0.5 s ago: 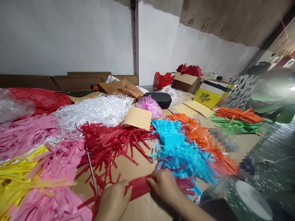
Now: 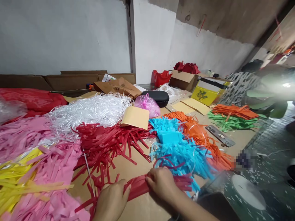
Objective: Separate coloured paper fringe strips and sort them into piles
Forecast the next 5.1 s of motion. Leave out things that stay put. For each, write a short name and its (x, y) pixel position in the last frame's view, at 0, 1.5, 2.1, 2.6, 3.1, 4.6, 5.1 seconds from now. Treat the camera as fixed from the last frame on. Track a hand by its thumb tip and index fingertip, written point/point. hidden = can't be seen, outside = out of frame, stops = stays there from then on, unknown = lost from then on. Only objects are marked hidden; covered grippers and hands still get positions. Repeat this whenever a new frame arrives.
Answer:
dark red fringed paper strip: (138, 187) (137, 180) (138, 179) (134, 185) (136, 189) stops
left hand: (124, 183)/(125, 185) (125, 181)/(124, 192) (133, 182)/(132, 183) (119, 193)/(126, 192) (118, 198)/(125, 201) (132, 191)/(134, 195) (125, 194)/(131, 197)
right hand: (148, 177)/(150, 179) (150, 174)/(151, 178) (146, 175)/(146, 175) (143, 184)/(143, 184) (148, 183)/(147, 184) (142, 181)/(145, 182) (141, 185)/(143, 181)

